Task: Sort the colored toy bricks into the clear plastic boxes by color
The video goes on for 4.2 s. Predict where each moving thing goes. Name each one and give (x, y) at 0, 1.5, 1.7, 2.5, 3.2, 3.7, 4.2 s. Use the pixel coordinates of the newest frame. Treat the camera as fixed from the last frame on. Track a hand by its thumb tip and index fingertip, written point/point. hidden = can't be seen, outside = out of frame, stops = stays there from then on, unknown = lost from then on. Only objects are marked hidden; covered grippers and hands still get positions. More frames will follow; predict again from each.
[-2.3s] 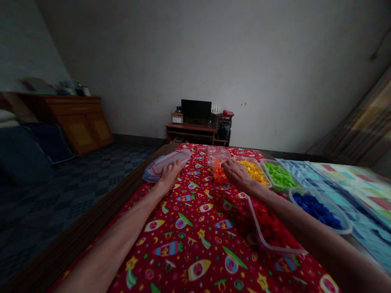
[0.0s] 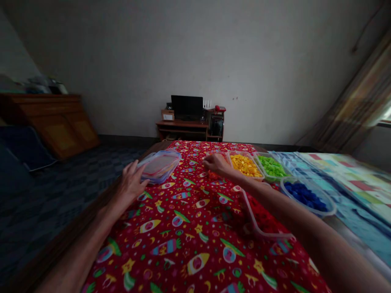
clear plastic box for yellow bricks: (245, 166) (253, 155) (246, 147) (219, 172) (170, 218) (149, 235) (153, 218)
clear plastic box for green bricks: (272, 168) (277, 153) (276, 145) (208, 198) (197, 199) (197, 194) (202, 180)
left hand: (147, 178)/(148, 165) (246, 155)/(242, 148) (236, 150)/(233, 141) unknown
right hand: (205, 163)/(206, 169) (288, 154)/(289, 154) (296, 149)/(290, 153) (229, 186)/(222, 182) (197, 219)/(189, 197) (203, 212)/(190, 198) (213, 205)/(196, 192)

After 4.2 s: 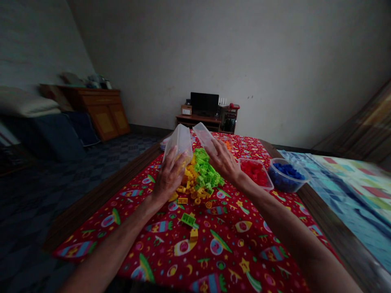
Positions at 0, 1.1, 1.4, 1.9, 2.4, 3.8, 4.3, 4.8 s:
clear plastic box for yellow bricks: (178, 148) (239, 141) (245, 141) (254, 149) stops
clear plastic box for green bricks: (206, 142) hidden hidden hidden (272, 154) stops
small clear box for orange bricks: (227, 146) (227, 146) (227, 146) (227, 146) (227, 146) (205, 135) (184, 148) (191, 147)
clear plastic box for red bricks: (255, 174) (255, 174) (255, 174) (255, 174) (255, 174) (241, 163) (214, 149) (215, 152)

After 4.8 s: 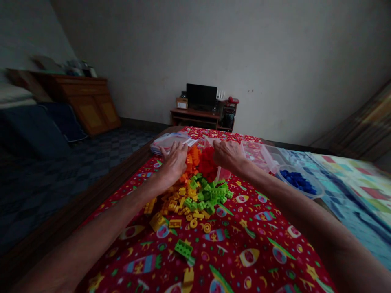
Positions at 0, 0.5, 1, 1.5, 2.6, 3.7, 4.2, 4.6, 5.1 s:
small clear box for orange bricks: (186, 155) (186, 149) (182, 142) (186, 136) (187, 134) (231, 137) (233, 143) (235, 146) (241, 144)
clear plastic box for red bricks: (215, 161) (215, 161) (212, 158) (212, 149) (218, 140) (265, 198) (262, 196) (263, 196) (267, 197)
left hand: (182, 161)/(189, 146) (181, 163)/(189, 146) (179, 157)/(184, 137) (180, 154)/(187, 133) (181, 150)/(189, 128) (229, 133)/(229, 127) unknown
right hand: (218, 151)/(216, 150) (219, 151)/(218, 151) (214, 150)/(213, 152) (215, 148)/(214, 148) (225, 144)/(223, 143) (285, 199)/(275, 192) (283, 198)/(276, 192) (313, 188)/(307, 190) (312, 187)/(309, 194)

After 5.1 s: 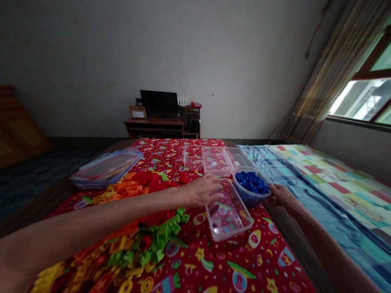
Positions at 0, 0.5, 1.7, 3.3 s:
clear plastic box for red bricks: (227, 210) (226, 196) (212, 203) (212, 203)
round clear tub for blue bricks: (252, 186) (264, 179) (162, 171) (149, 165)
left hand: (219, 199)/(220, 194) (223, 214)/(233, 214) (128, 186)/(134, 167) (152, 185)/(154, 176)
right hand: (267, 186)/(266, 193) (280, 183)/(278, 187) (174, 156)/(174, 155) (141, 169)/(123, 156)

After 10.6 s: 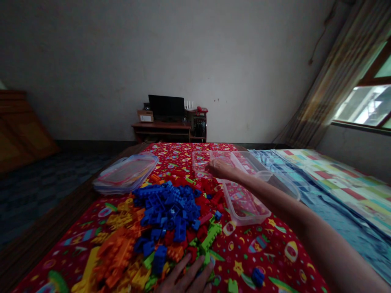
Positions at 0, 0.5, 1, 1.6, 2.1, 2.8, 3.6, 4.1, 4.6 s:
clear plastic box for red bricks: (244, 202) (244, 202) (244, 202) (244, 202) (246, 200) (244, 195) stops
round clear tub for blue bricks: (283, 187) (283, 187) (283, 187) (283, 187) (283, 187) (271, 190) (279, 201) stops
pile of colored toy bricks: hidden (159, 231) (152, 237) (159, 242) stops
right hand: (211, 170)/(206, 172) (202, 181)/(197, 177) (214, 234)/(205, 207) (226, 275)/(217, 245) (245, 212)/(237, 198) (278, 199)/(270, 193) (250, 215)/(243, 215) (242, 164)/(244, 169) (238, 165)/(239, 167)

